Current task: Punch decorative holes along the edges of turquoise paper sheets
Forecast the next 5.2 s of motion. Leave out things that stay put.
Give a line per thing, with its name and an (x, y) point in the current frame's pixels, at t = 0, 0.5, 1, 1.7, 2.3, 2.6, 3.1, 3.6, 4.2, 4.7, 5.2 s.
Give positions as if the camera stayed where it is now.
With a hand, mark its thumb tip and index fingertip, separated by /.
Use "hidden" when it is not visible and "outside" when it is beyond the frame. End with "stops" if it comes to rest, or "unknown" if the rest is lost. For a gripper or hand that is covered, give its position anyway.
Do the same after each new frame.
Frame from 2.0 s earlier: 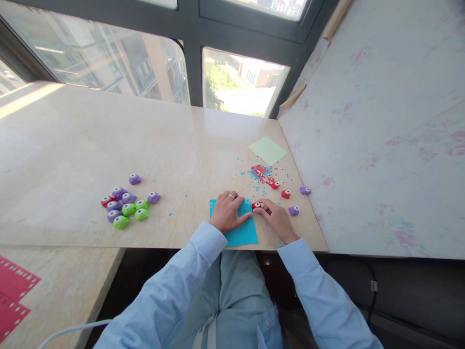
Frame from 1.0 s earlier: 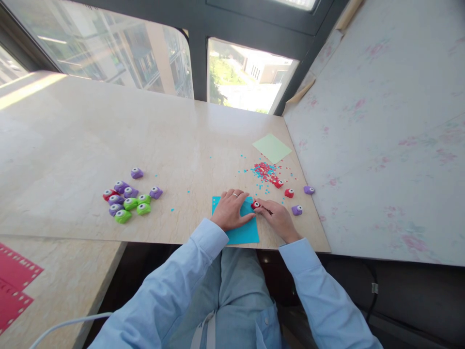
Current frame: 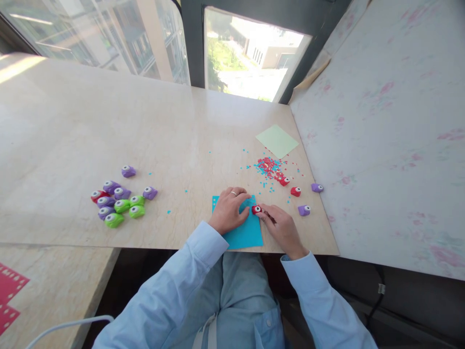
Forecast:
red craft punch: (257, 209) (257, 209) (257, 209) (255, 210) (254, 209) (254, 210) (254, 208) (254, 208) (255, 208) (256, 209) (267, 208)
left hand: (248, 208)/(252, 199) (249, 207)/(252, 199) (249, 207)/(252, 199) (249, 208)/(252, 198) (234, 199)/(243, 192) (235, 200)/(244, 196) (236, 201)/(245, 200) stops
right hand: (259, 213)/(255, 207) (260, 213)/(255, 205) (261, 214)/(255, 205) (257, 205)/(264, 212) (255, 205)/(267, 212) (255, 206)/(268, 212) (257, 206)/(265, 214) (258, 206)/(266, 214) (259, 206)/(265, 211) (257, 206)/(269, 214) (264, 209)/(262, 205)

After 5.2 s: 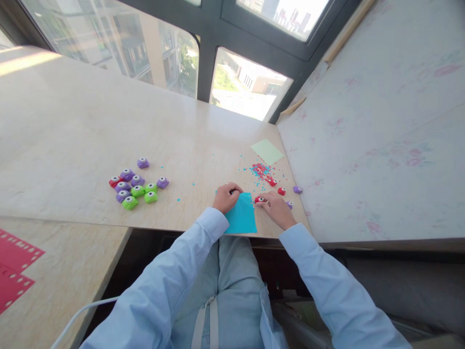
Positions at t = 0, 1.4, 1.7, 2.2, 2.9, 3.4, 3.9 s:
red craft punch: (260, 201) (214, 195) (208, 197) stops
left hand: (235, 193)/(242, 194) (218, 199)/(214, 189) (206, 199)/(208, 193) (204, 206)/(203, 201) (221, 230)/(222, 221) (207, 206)/(206, 197) (208, 196)/(212, 192)
right hand: (258, 203)/(255, 200) (249, 214)/(245, 204) (256, 217)/(251, 208) (262, 219)/(258, 212) (232, 238)/(230, 217) (238, 227)/(231, 219) (239, 224)/(230, 216)

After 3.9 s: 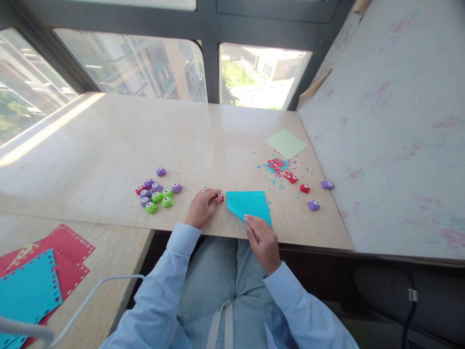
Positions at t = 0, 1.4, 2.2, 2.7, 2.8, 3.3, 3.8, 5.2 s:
right hand: (250, 227)/(240, 219) (245, 228)/(236, 222) (244, 227)/(236, 220) (242, 230)/(233, 223) (242, 230)/(233, 224) (236, 225)/(228, 222) (237, 228)/(233, 213) (247, 204)/(244, 193)

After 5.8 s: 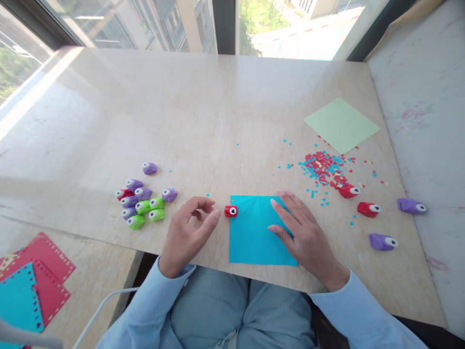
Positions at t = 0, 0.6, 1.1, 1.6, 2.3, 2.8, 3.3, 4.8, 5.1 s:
red craft punch: (231, 210) (231, 210) (231, 209) (232, 210) (232, 209) (231, 209) (215, 207) (223, 200) (215, 201)
turquoise paper sheet: (262, 230) (262, 230) (262, 230) (262, 230) (262, 230) (262, 230) (262, 230) (249, 226) (246, 225)
left hand: (218, 210)/(215, 207) (234, 210)/(214, 222) (238, 214)/(215, 213) (238, 215)/(216, 204) (240, 214)/(215, 207) (239, 214)/(210, 209) (221, 208)/(209, 210) (218, 206)/(226, 206) (209, 205)/(218, 204)
right hand: (271, 227)/(270, 202) (295, 216)/(291, 199) (300, 217)/(290, 202) (300, 217)/(290, 203) (298, 216)/(287, 205) (288, 218)/(278, 208) (269, 233)/(266, 208) (269, 230)/(261, 214) (268, 230)/(260, 214)

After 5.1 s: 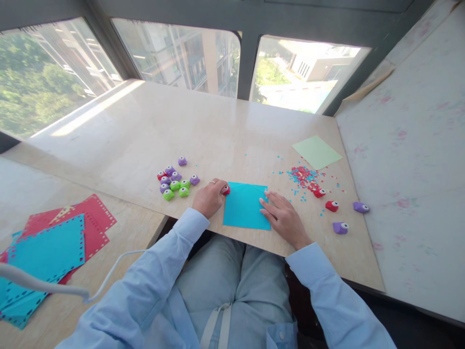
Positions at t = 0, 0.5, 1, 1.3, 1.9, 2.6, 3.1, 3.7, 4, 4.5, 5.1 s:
red craft punch: (225, 190) (227, 189) (229, 190) (229, 187) (230, 187) (243, 199) (245, 204) (246, 205) (244, 206) (248, 208) (248, 208)
turquoise paper sheet: (247, 206) (248, 205) (250, 205) (249, 205) (247, 207) (278, 200) (280, 200) (275, 201) (268, 202) (265, 199) (265, 198)
left hand: (222, 190)/(228, 190) (223, 187)/(228, 187) (232, 184)/(230, 185) (231, 181)/(230, 183) (233, 179)/(234, 184) (246, 190)/(245, 197) (249, 194)/(250, 202) (247, 202)/(250, 208) (248, 201)/(248, 206) (248, 206)/(249, 207) (249, 207)/(250, 206)
right hand: (262, 211)/(257, 201) (263, 211)/(258, 201) (263, 211)/(258, 201) (263, 211)/(258, 201) (278, 210)/(270, 197) (274, 223)/(278, 216) (279, 217)/(279, 219) (278, 216)/(279, 218) (290, 216)/(300, 209) (251, 210)/(254, 203) (255, 208)/(254, 202)

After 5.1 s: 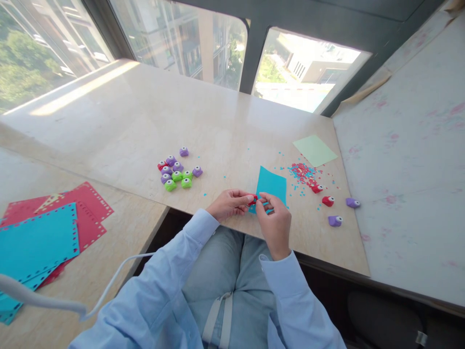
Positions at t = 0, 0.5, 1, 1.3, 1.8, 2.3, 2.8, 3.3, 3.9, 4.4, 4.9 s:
red craft punch: (253, 200) (253, 200) (253, 198) (253, 200) (253, 199) (253, 201) (253, 200) (248, 196) (218, 183) (204, 181) (205, 180)
turquoise paper sheet: (271, 190) (272, 191) (273, 191) (271, 191) (271, 192) (272, 193) (272, 194) (270, 196) (275, 200) stops
left hand: (256, 198)/(254, 199) (258, 200)/(252, 200) (258, 200)/(250, 199) (258, 200)/(252, 200) (257, 199)/(252, 200) (258, 199)/(255, 200) (256, 197)/(254, 198) (249, 194)/(251, 194) (219, 188)/(218, 182) (202, 186)/(203, 177) (244, 206)/(248, 196)
right hand: (260, 200)/(258, 195) (259, 200)/(257, 194) (258, 199)/(258, 193) (257, 200)/(259, 193) (257, 201)/(258, 194) (258, 199)/(260, 195) (262, 203)/(262, 197) (265, 212)/(266, 199) (273, 216)/(270, 207) (280, 216)/(274, 210) (295, 214)/(294, 206)

